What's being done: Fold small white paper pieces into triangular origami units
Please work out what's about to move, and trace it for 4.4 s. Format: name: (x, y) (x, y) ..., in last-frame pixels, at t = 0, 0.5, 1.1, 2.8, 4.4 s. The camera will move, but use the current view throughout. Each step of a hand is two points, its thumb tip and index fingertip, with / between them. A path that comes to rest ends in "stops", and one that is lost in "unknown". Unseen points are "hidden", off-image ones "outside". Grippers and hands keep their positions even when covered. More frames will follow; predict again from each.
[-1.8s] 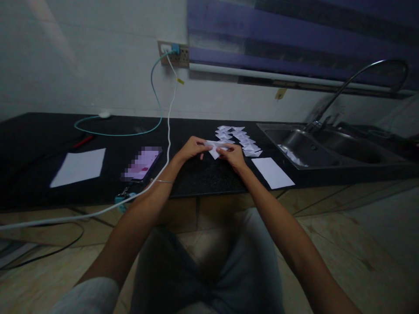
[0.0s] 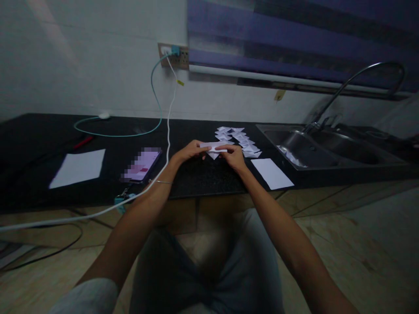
right hand: (220, 152)/(215, 149) (219, 151)/(219, 138) (216, 149)/(217, 152) (225, 141)/(223, 147) unknown

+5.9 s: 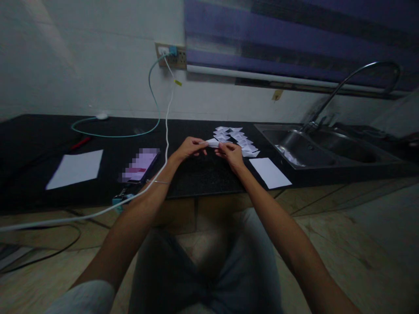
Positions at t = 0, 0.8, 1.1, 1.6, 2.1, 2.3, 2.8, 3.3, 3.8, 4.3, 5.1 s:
left hand: (210, 144)/(209, 148) (208, 139)/(205, 146) (207, 137)/(205, 144) (208, 140)/(207, 142) (205, 138)/(204, 144) (205, 136)/(204, 144) (205, 137)/(206, 139) (207, 139)/(206, 137) (207, 138)/(206, 140) (206, 137)/(203, 142) (212, 143)/(212, 150)
right hand: (219, 143)/(219, 147) (220, 143)/(219, 143) (221, 142)/(221, 140) (221, 143)/(223, 143) (219, 146)/(220, 144) (217, 147)/(218, 144) (218, 145)/(219, 144) (220, 143)/(221, 145) (219, 144)/(229, 143) (218, 145)/(224, 144) (215, 147)/(216, 148)

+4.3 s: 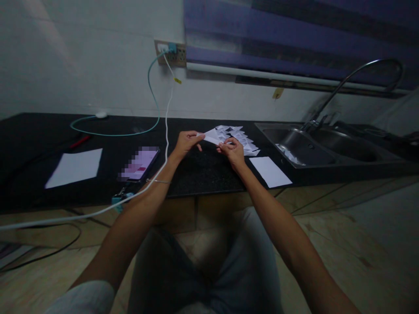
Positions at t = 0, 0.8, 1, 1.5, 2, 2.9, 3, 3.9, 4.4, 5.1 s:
small folded white paper: (213, 137) (209, 139) (208, 139) (209, 138) (205, 140) (204, 141) (205, 142) (202, 139) (203, 139) (205, 140)
left hand: (206, 135)/(203, 141) (212, 142)/(212, 149) (208, 134)/(212, 149) (203, 128)/(206, 145) (206, 135)/(206, 143) (205, 144)/(204, 150) (206, 148)/(206, 152) (208, 143)/(201, 149) (211, 145)/(204, 151) (213, 145)/(207, 151)
right hand: (219, 144)/(224, 143) (215, 146)/(216, 146) (216, 145)/(217, 145) (217, 145)/(217, 145) (214, 145)/(213, 146) (210, 149)/(210, 151) (210, 150)/(210, 152) (211, 146)/(212, 147) stops

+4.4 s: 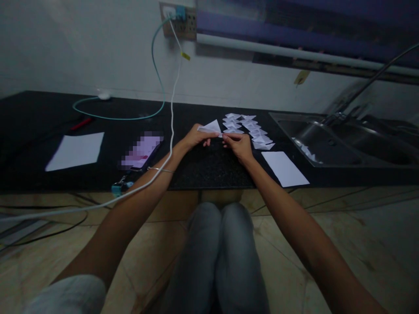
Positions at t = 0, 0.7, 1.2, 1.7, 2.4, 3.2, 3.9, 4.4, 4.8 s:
small folded white paper: (212, 128) (215, 128) (222, 126) (219, 135) (215, 146) (215, 148) (215, 143) (216, 146) (217, 148)
left hand: (220, 135)/(212, 141) (223, 135)/(216, 142) (225, 127)/(220, 138) unknown

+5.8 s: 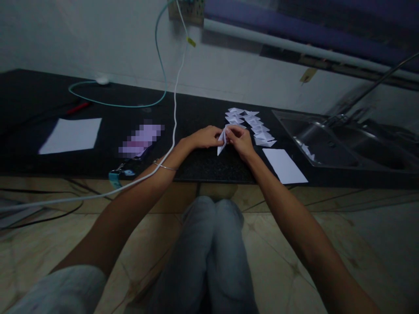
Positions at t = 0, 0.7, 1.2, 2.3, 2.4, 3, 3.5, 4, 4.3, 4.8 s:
small folded white paper: (223, 140) (224, 136) (223, 135) (223, 129) (224, 133) (224, 136) (224, 129) (223, 123) (223, 126) (225, 122)
left hand: (223, 142)/(224, 144) (227, 128)/(224, 132) (226, 125)/(225, 140) (228, 129)/(222, 144) (228, 134)/(221, 147) (225, 144)/(220, 148) (226, 141)/(220, 146) (224, 127)/(224, 128) (223, 126)/(224, 119) (224, 125)/(225, 115)
right hand: (226, 128)/(224, 131) (229, 131)/(230, 130) (230, 130)/(229, 130) (228, 128)/(227, 132) (229, 126)/(226, 133) (227, 127)/(225, 130) (227, 129)/(229, 130) (226, 129)/(228, 121) stops

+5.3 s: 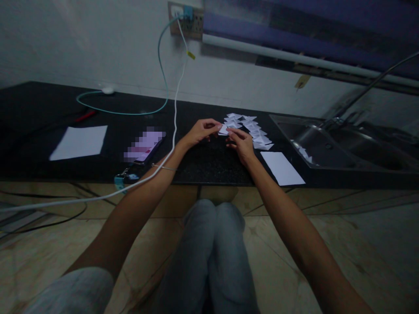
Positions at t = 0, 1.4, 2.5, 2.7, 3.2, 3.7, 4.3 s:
left hand: (222, 128)/(222, 128) (220, 127)/(219, 128) (222, 132)/(221, 133) (222, 130)/(221, 130) (221, 130)/(222, 127) (223, 131)/(220, 137) (222, 134)/(224, 121)

